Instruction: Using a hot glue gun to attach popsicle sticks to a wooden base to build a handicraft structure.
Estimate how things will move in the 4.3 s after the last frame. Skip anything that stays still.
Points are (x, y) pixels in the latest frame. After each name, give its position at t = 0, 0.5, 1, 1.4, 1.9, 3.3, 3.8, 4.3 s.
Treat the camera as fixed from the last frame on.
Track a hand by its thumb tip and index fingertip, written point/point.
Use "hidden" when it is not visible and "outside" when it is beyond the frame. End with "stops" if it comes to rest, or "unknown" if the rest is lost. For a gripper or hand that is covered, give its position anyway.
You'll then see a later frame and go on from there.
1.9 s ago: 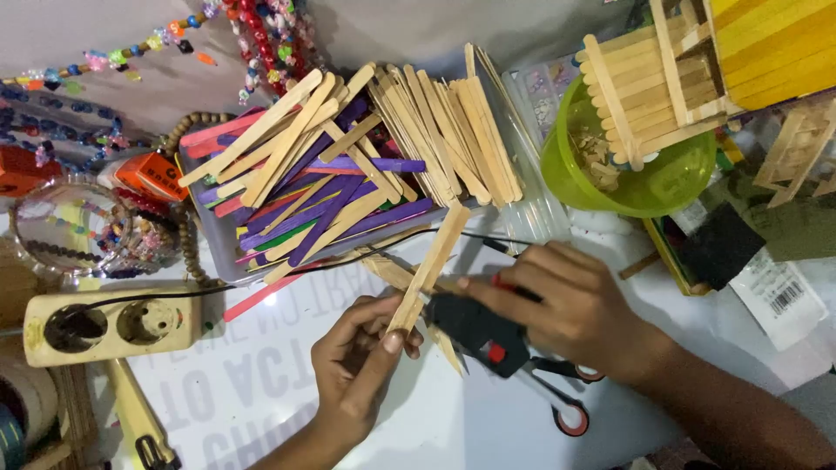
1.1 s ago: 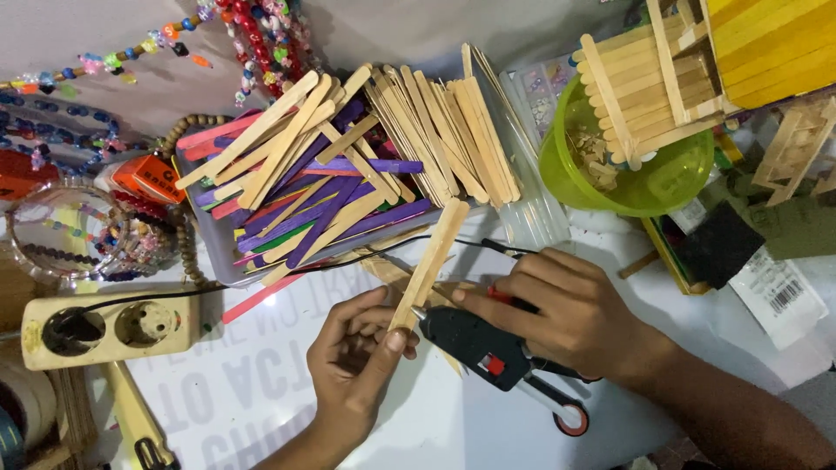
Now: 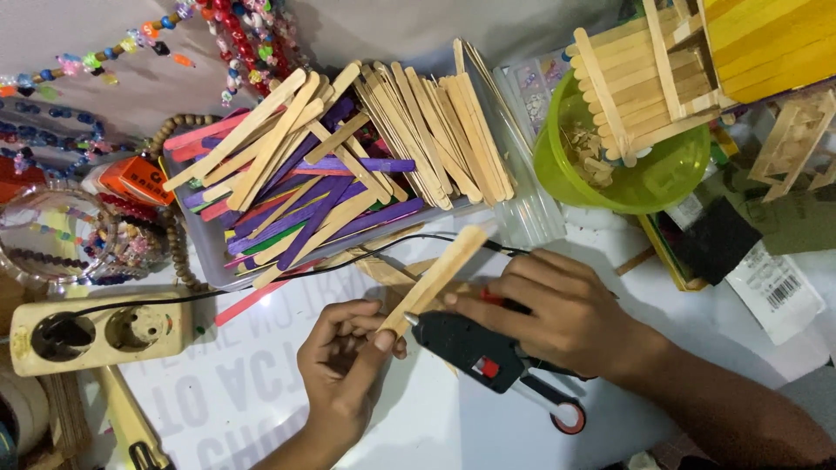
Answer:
black hot glue gun: (470, 347) (476, 340) (482, 325) (474, 331) (478, 332) (480, 323) (485, 315) (478, 326)
strip of joined popsicle sticks: (432, 283) (427, 276) (426, 274) (422, 268) (428, 271) (423, 276) stops
right hand: (481, 304)/(448, 297) (477, 306)/(459, 287) (498, 277)/(467, 273) (489, 283)/(461, 278) (485, 302)/(465, 280) (501, 278)/(471, 268) (520, 264)/(474, 264) (486, 293)/(465, 277)

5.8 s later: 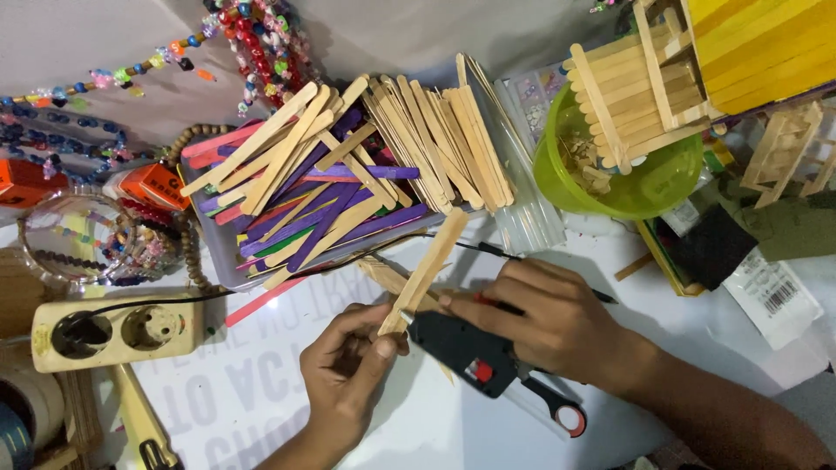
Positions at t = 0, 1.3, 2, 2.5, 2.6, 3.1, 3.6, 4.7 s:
black hot glue gun: (464, 350) (475, 324) (467, 335) (463, 340) (465, 336) (468, 341) (467, 340) (469, 334)
left hand: (391, 341)/(391, 307) (385, 332)/(391, 305) (377, 328)/(382, 298) (386, 335)/(385, 306) (387, 336)/(386, 306) (392, 335)/(391, 310) (391, 336)/(390, 309) (381, 329)/(385, 306)
right hand: (468, 305)/(443, 299) (504, 286)/(471, 272) (484, 297)/(462, 283) (469, 304)/(447, 289) (482, 290)/(456, 285) (494, 284)/(451, 288) (474, 304)/(448, 288) (481, 295)/(459, 287)

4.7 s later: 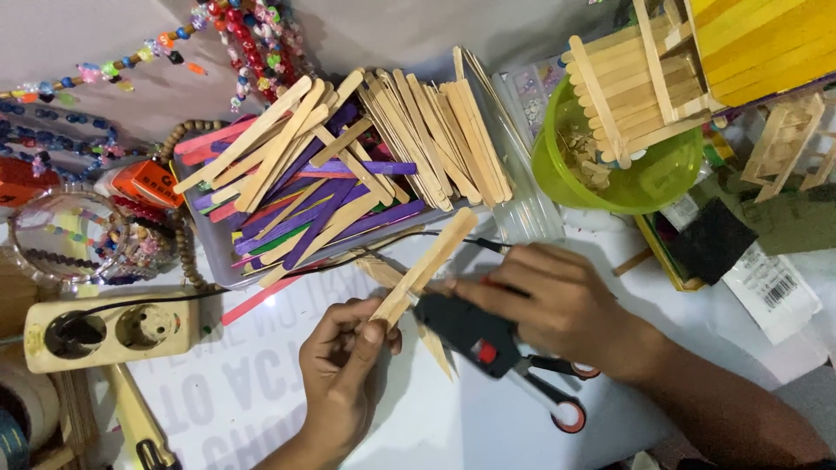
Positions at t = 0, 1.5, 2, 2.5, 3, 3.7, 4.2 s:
black hot glue gun: (468, 332) (459, 346) (461, 334) (482, 285) (554, 291) (508, 377) outside
strip of joined popsicle sticks: (423, 270) (423, 274) (416, 269) (408, 263) (381, 254) (373, 302) (310, 316)
left hand: (379, 328)/(383, 305) (384, 335)/(388, 312) (378, 330)/(380, 307) (361, 321)/(366, 297) (297, 299)/(300, 273) (288, 327)/(295, 309) (197, 342)/(199, 317)
right hand: (480, 293)/(458, 285) (462, 305)/(441, 293) (475, 298)/(453, 285) (495, 266)/(484, 258) (537, 276)/(537, 260) (541, 333)/(491, 344) (415, 418)/(426, 432)

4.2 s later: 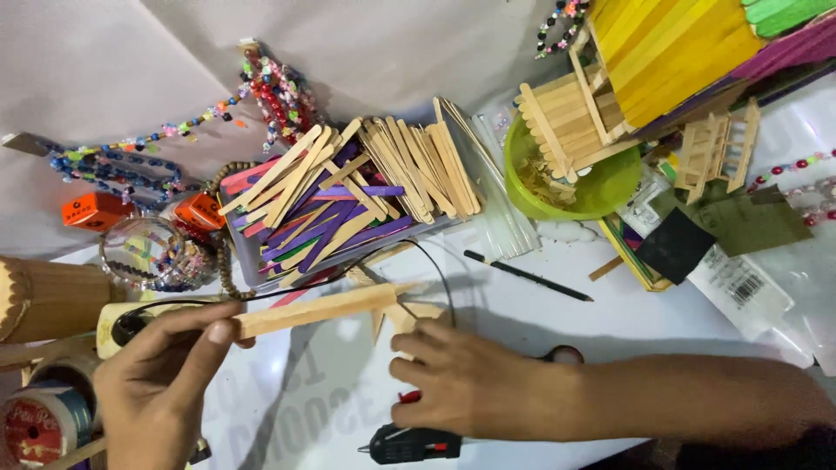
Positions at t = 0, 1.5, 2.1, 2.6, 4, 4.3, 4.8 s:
black hot glue gun: (415, 441) (483, 315) (468, 308) (454, 311) (367, 320) (393, 363) (342, 334)
strip of joined popsicle sticks: (319, 309) (382, 372) (388, 395) (353, 410) (326, 397) (322, 397) (397, 331)
pointed wooden stick model: (400, 315) (400, 315) (399, 323) (360, 367) (332, 347) (322, 346) (389, 290)
left hand: (230, 325)/(232, 308) (329, 355)/(336, 354) (357, 337)/(365, 336) (320, 361)/(330, 359) (243, 359)/(253, 303) (234, 359)/(234, 301) (313, 308)/(302, 262)
right hand: (404, 394)/(413, 407) (537, 295)/(494, 285) (515, 293)/(476, 282) (507, 295)/(464, 288) (412, 341)/(383, 304) (418, 335)/(399, 336) (439, 364)/(433, 289)

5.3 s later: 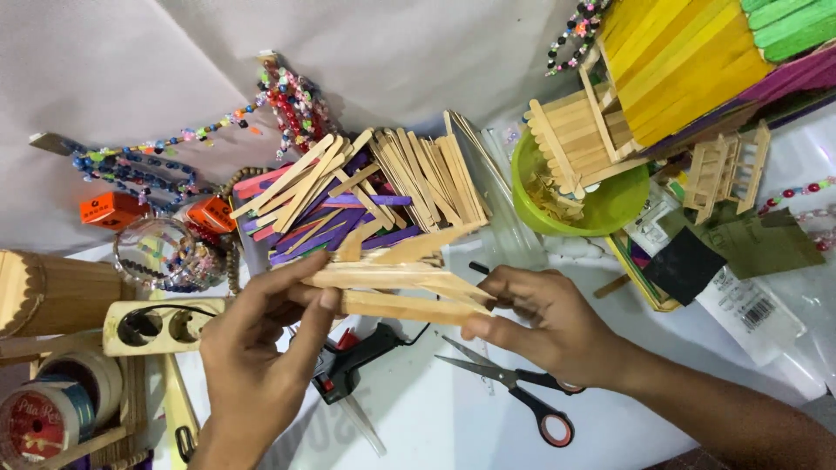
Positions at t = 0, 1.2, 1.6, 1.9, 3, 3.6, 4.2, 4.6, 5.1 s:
strip of joined popsicle sticks: (398, 308) (616, 286) (504, 296) (427, 316) (333, 258) (296, 238) (440, 279) stops
pointed wooden stick model: (392, 273) (446, 357) (459, 345) stops
single plain popsicle stick: (376, 277) (376, 277) (376, 277) (376, 277) hidden (405, 275) (452, 269) stops
left hand: (331, 299)/(320, 257) (408, 375)/(408, 345) (455, 367)/(443, 316) (444, 327)/(449, 311) (346, 304)/(345, 301) (328, 289)/(318, 285) (440, 318)/(433, 293) (446, 333)/(436, 293) (444, 328)/(436, 287)
right hand: (470, 327)/(458, 316) (700, 264)/(676, 304) (580, 297)/(579, 310) (514, 328)/(512, 340) (413, 297)/(382, 277) (449, 298)/(452, 297) (454, 319)/(454, 311) (453, 325)/(456, 321) (454, 318)/(456, 324)

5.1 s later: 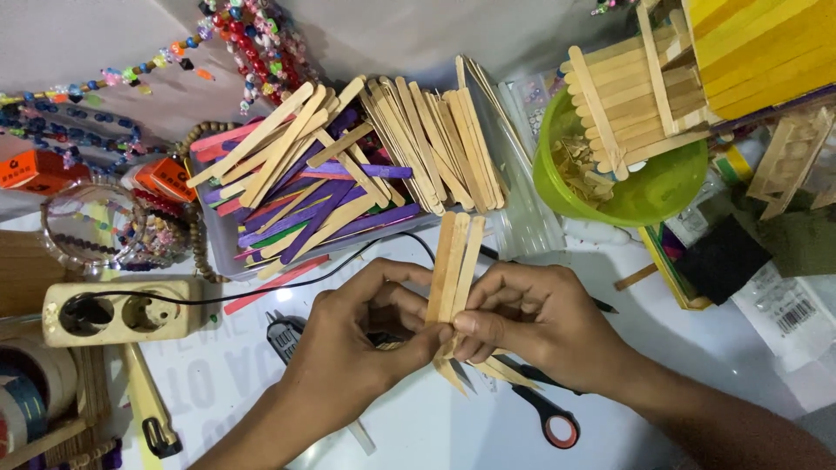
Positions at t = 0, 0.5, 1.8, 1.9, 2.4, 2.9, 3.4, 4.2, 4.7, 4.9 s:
strip of joined popsicle sticks: (447, 274) (447, 277) (457, 305) (456, 305) (459, 303) (456, 303) (458, 304) (423, 291) (270, 251) (226, 249)
pointed wooden stick model: (462, 364) (462, 364) (462, 364) (462, 364) (462, 364) (462, 364) (462, 364) (462, 364) (436, 351) (453, 362)
single plain popsicle stick: (468, 274) (464, 277) (474, 306) (473, 306) (476, 301) (473, 302) (475, 302) (441, 288) (298, 251) (261, 248)
left hand: (447, 336)/(440, 286) (445, 337)/(443, 286) (446, 347)/(447, 320) (447, 349)/(447, 333) (448, 325)/(443, 333) (451, 325)/(442, 341) (451, 336)/(451, 344) (424, 328)/(424, 344) (305, 293)/(296, 303) (271, 293)/(257, 302)
right hand: (460, 324)/(461, 328) (457, 326)/(461, 324) (477, 299)/(469, 305) (476, 298)/(469, 307) (472, 303)/(469, 319) (470, 306)/(463, 312) (470, 302)/(468, 319) (489, 303)/(471, 268) (449, 351)/(449, 333) (474, 363)/(466, 348)

